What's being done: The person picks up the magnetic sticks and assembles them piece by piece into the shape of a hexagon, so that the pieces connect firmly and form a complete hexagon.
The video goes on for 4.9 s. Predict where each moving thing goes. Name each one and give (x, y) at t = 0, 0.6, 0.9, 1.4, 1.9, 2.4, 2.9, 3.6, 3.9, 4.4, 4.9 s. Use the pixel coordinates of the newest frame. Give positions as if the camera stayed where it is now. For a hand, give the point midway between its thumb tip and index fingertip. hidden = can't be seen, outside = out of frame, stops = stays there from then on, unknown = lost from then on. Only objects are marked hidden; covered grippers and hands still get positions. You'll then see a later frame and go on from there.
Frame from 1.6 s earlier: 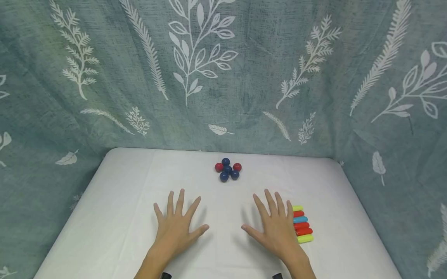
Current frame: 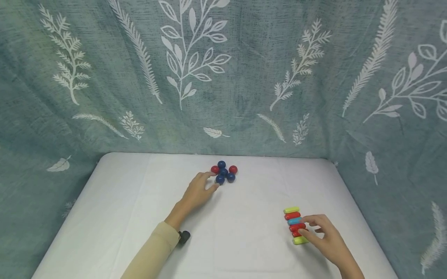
dark blue magnetic ball: (220, 179) (220, 178) (220, 179) (220, 179) (220, 179) (216, 182) (207, 192) (191, 206) (188, 208) stops
yellow magnetic stick: (300, 240) (301, 240) (301, 240) (301, 241) (302, 242) (295, 235) (263, 224) (229, 210) (216, 207) (203, 209) (201, 209)
left hand: (222, 177) (226, 176) (226, 177) (226, 177) (226, 178) (222, 181) (214, 190) (199, 204) (196, 205) stops
right hand: (302, 221) (307, 236) (306, 237) (306, 238) (306, 239) (299, 233) (268, 221) (236, 207) (223, 205) (211, 206) (209, 207)

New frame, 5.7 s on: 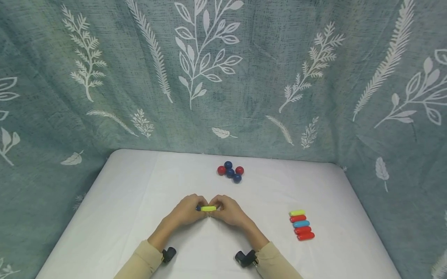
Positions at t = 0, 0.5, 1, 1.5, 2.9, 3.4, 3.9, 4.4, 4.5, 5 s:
dark blue magnetic ball: (237, 178) (237, 178) (237, 178) (237, 177) (233, 195) (225, 208) (221, 209) (217, 211) stops
right hand: (214, 207) (219, 203) (239, 180) (243, 175) (238, 193) (230, 205) (226, 207) (222, 209) (222, 209) (229, 208)

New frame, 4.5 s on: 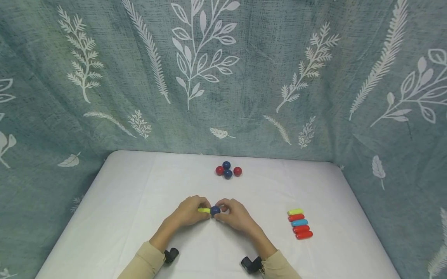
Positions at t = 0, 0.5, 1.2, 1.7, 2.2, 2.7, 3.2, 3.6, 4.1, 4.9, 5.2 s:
red magnetic stick: (304, 235) (304, 235) (304, 235) (304, 235) (304, 236) (304, 236) (306, 241) (304, 241) (273, 230) (237, 212) (228, 210)
right hand: (221, 209) (227, 208) (283, 223) (312, 235) (310, 237) (308, 234) (306, 237) (304, 238) (274, 228) (240, 210) (233, 209)

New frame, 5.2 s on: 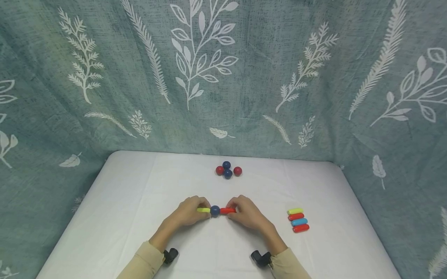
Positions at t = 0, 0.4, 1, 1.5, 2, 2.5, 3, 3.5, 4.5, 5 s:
dark blue magnetic ball: (215, 211) (212, 209) (203, 208) stops
red magnetic stick: (228, 210) (224, 209) (216, 209) stops
red magnetic ball: (237, 170) (237, 170) (237, 170) (237, 170) (237, 170) (237, 171) (241, 173) (240, 191) (230, 210) (226, 211)
right hand: (232, 209) (229, 208) (220, 209) (226, 197) (244, 168) (243, 169) (245, 171) (244, 190) (234, 209) (230, 210)

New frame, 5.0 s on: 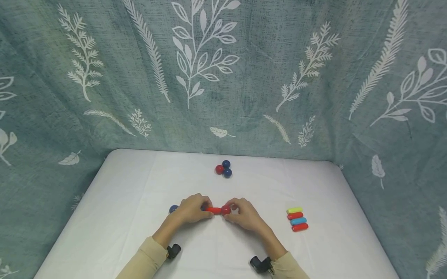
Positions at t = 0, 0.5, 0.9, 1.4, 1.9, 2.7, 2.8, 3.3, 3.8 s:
red magnetic stick: (300, 227) (300, 227) (300, 227) (300, 227) (300, 227) (300, 230) (299, 229) (275, 221) (255, 213)
right hand: (230, 209) (229, 209) (252, 212) (291, 221) (300, 223) (301, 227) (300, 226) (277, 219) (258, 212)

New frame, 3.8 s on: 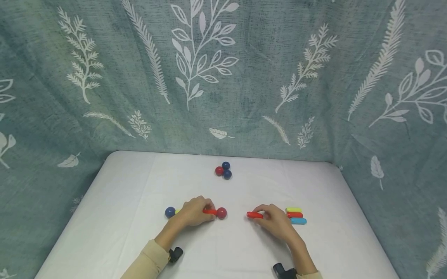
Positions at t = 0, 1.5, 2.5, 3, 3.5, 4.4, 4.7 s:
dark blue magnetic ball: (170, 212) (159, 213) (155, 213) stops
yellow magnetic stick: (177, 212) (171, 213) stops
red magnetic ball: (221, 213) (210, 212) stops
red magnetic stick: (255, 215) (223, 212) stops
dark blue magnetic ball: (227, 174) (227, 174) (227, 174) (227, 175) (227, 174) (236, 184) (237, 195)
right hand: (257, 213) (228, 211) (234, 185) (235, 173) (233, 173) (241, 183) (243, 195)

